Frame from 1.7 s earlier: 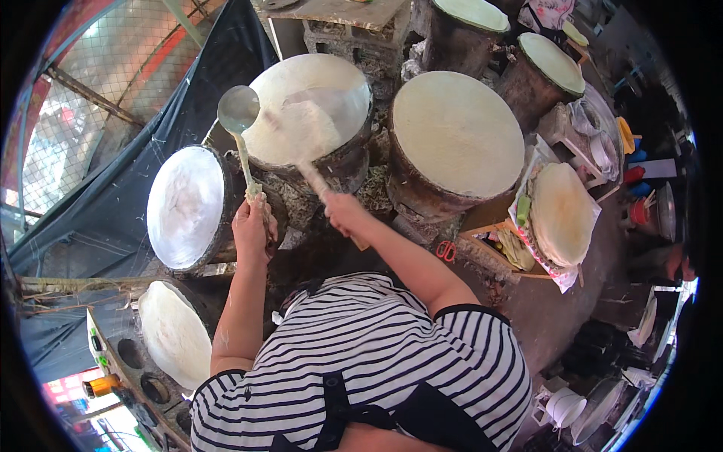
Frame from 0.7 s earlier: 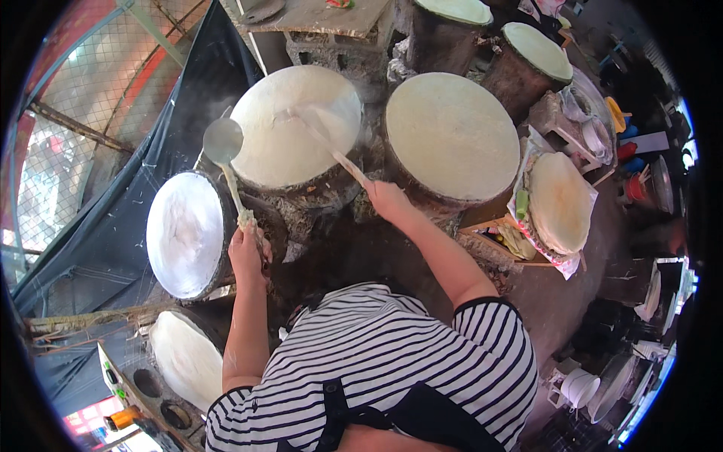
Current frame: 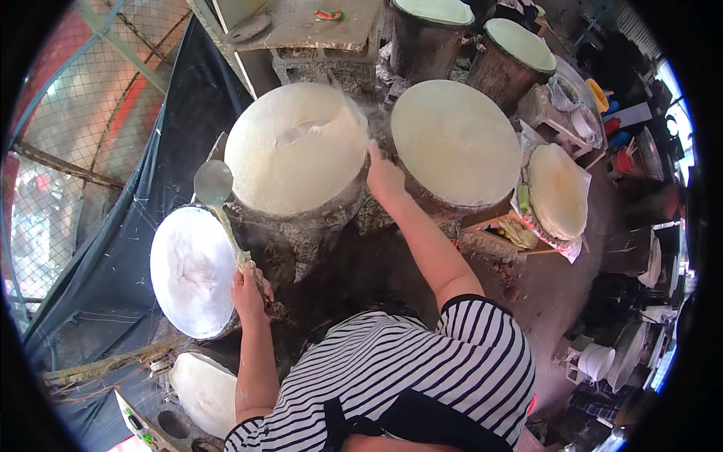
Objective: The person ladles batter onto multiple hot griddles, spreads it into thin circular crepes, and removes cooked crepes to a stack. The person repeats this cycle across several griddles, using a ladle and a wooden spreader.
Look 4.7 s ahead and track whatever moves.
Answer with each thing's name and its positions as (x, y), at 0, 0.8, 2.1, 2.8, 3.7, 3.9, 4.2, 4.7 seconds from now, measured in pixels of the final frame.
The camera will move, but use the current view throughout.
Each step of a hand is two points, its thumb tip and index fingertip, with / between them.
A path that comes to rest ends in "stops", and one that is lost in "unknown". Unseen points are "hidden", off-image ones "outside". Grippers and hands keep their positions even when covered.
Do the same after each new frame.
metal ladle: (221, 214) (254, 196) (242, 185) (262, 175) (231, 207) (230, 229) (231, 299) (265, 445)
long spreader with wooden handle: (364, 130) (350, 143) (305, 150) (288, 196) (340, 144) (346, 146) (343, 132) (298, 438)
left hand: (249, 262)/(256, 268) (274, 248)/(280, 256) (270, 234)/(273, 236) (277, 212)/(286, 217) (243, 255)/(253, 264) (247, 276)/(259, 281) (268, 333)/(275, 322) (295, 440)/(293, 426)
right hand: (373, 165)/(372, 142) (370, 189)/(366, 164) (343, 184)/(332, 162) (296, 227)/(296, 214) (376, 175)/(366, 159) (383, 173)/(375, 156) (369, 155)/(362, 142) (294, 405)/(279, 405)

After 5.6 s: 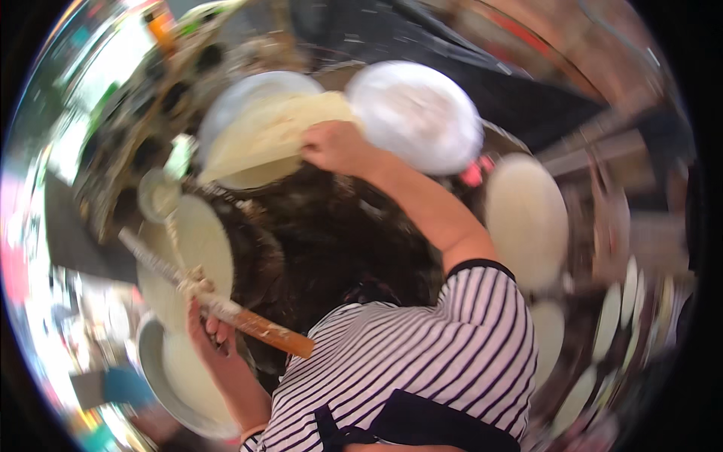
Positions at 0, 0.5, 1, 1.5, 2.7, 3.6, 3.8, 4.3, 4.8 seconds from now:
metal ladle: (172, 228) (301, 406) (391, 433) (343, 445) (214, 391) outside (194, 441) (179, 391) (444, 120)
long spreader with wooden handle: (212, 301) (280, 424) (344, 445) outside (212, 373) (130, 425) (163, 400) (284, 266) (470, 192)
thin round crepe: (277, 136) (488, 380) outside outside stops
left hand: (189, 300)/(199, 283) (258, 438)/(254, 420) (338, 450)/(346, 448) outside (231, 394)/(238, 396) outside (208, 451)/outside (201, 433)/(207, 430) (403, 150)/(401, 170)
right hand: (306, 150)/(310, 147) (516, 437)/(522, 425) outside outside (222, 367)/(227, 364) (146, 404)/(136, 404) (183, 369)/(170, 372) (306, 319)/(301, 318) (461, 230)/(455, 231)

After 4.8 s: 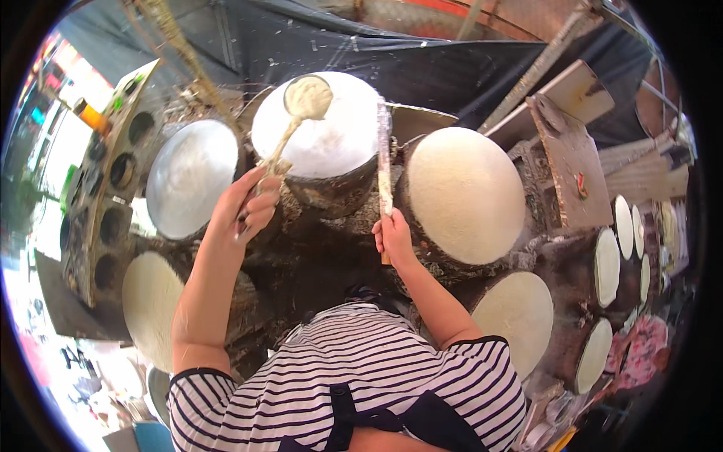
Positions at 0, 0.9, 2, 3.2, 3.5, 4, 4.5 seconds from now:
metal ladle: (290, 129) (356, 107) (300, 86) (267, 113) (260, 112) (256, 116) (250, 118)
long spreader with wooden handle: (384, 176) (372, 162) (368, 129) (356, 115) (328, 114) (315, 122) (320, 128)
left hand: (261, 168)/(262, 185) (331, 149)/(329, 132) (303, 137)/(300, 129) (277, 162)/(279, 166) (272, 161)/(272, 165) (269, 163)/(271, 168) (266, 164)/(268, 169)
right hand: (385, 216)/(380, 218) (362, 195)/(359, 198) (363, 168)/(363, 160) (355, 148)/(360, 140) (337, 147)/(340, 138) (329, 152)/(330, 145) (336, 151)/(334, 141)

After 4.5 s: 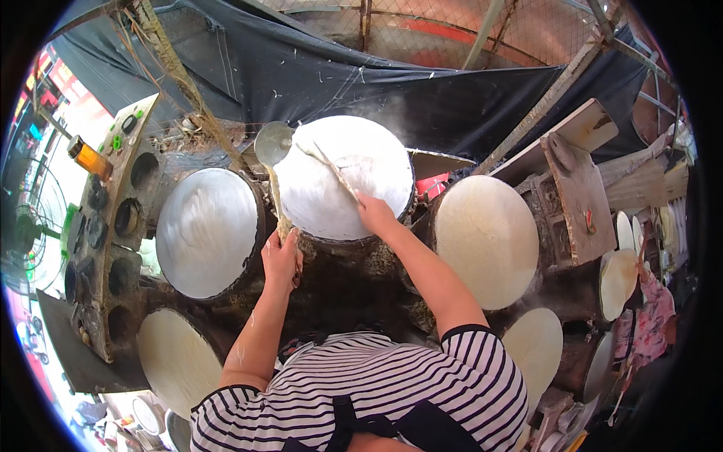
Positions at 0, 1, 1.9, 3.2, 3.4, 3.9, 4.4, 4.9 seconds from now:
metal ladle: (273, 179) (243, 190) (229, 231) (226, 247) (236, 249) (266, 248) (288, 245) (300, 238)
long spreader with wooden handle: (342, 181) (346, 170) (333, 164) (317, 250) (312, 247) (353, 250) (379, 242) (387, 240)
left hand: (296, 231)/(296, 233) (271, 241)/(273, 247) (264, 275)/(269, 283) (246, 297)/(249, 302) (256, 299)/(259, 303) (281, 299)/(285, 302) (303, 296)/(307, 299) (310, 288)/(315, 293)
right hand: (360, 205)/(356, 194) (375, 181)/(366, 177) (373, 161)/(361, 161) (317, 269)/(307, 279) (313, 271)/(304, 283) (355, 269)/(345, 286) (386, 257)/(378, 277) (396, 252)/(389, 274)

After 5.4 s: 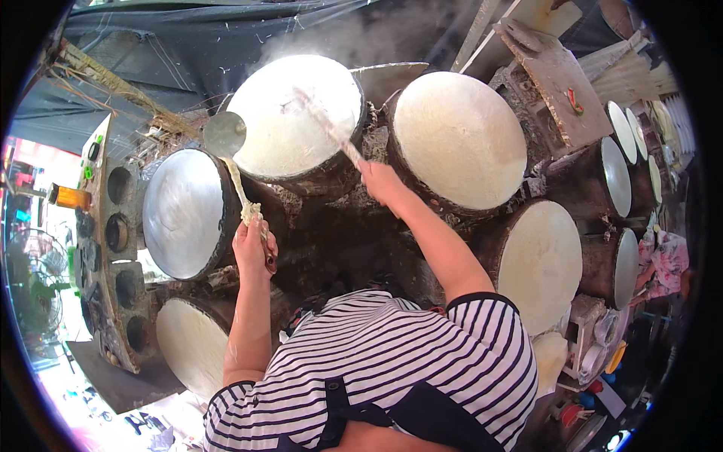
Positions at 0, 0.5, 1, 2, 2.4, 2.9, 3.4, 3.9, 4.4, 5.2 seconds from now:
metal ladle: (233, 168) (222, 171) (231, 151) (242, 148) (237, 152) (232, 141) (258, 128) (215, 119) (207, 129) (256, 104)
long spreader with wooden handle: (342, 141) (351, 94) (362, 113) (347, 119) (339, 117) (317, 121) (286, 172) (316, 140) (306, 161) (314, 117)
left hand: (256, 216)/(261, 221) (241, 217)/(246, 220) (248, 200)/(253, 207) (257, 197)/(262, 204) (255, 199)/(260, 206) (256, 187)/(259, 191) (268, 174)/(267, 169) (204, 148)/(207, 156) (206, 160)/(213, 166) (274, 139)/(273, 147)
right hand: (362, 161)/(368, 179) (374, 134)/(372, 116) (363, 150)/(370, 129) (351, 164)/(355, 143) (350, 156)/(347, 135) (337, 152)/(333, 131) (283, 204)/(288, 188) (332, 170)/(336, 156) (316, 170)/(311, 167) (331, 146)/(329, 134)

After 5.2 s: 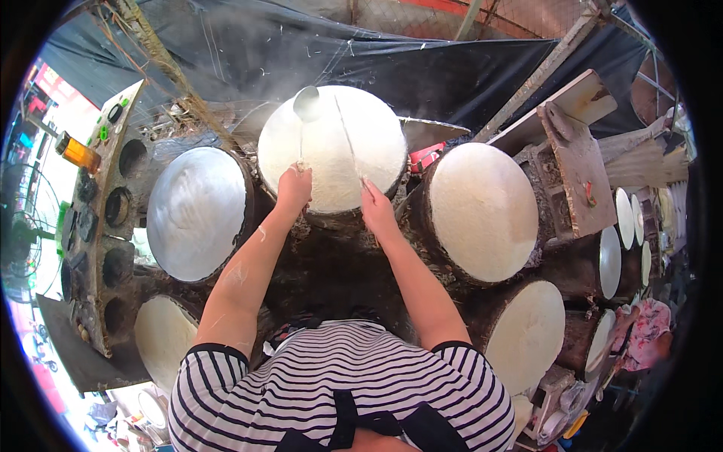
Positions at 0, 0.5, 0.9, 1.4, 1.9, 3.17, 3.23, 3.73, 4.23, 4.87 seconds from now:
metal ladle: (302, 129) (270, 124) (141, 182) (144, 414) outside outside outside outside outside outside
long spreader with wooden handle: (354, 157) (354, 164) (353, 154) (374, 178) (250, 344) outside outside outside outside outside
thin round crepe: (166, 341) (166, 341) (166, 341) (166, 341) (166, 341) (142, 399) (142, 402) (152, 400) (204, 451) outside
left hand: (311, 169)/(307, 177) (258, 140)/(259, 146) (127, 238)/(130, 260) (170, 446)/(171, 443) outside outside outside outside outside outside
right hand: (364, 191)/(364, 178) (364, 188)/(360, 179) (379, 182)/(373, 168) (389, 211)/(391, 193) (286, 362)/(276, 341) (138, 364)/(136, 364) (135, 367)/(132, 367) (155, 380)/(151, 380) (197, 432)/(194, 428) outside

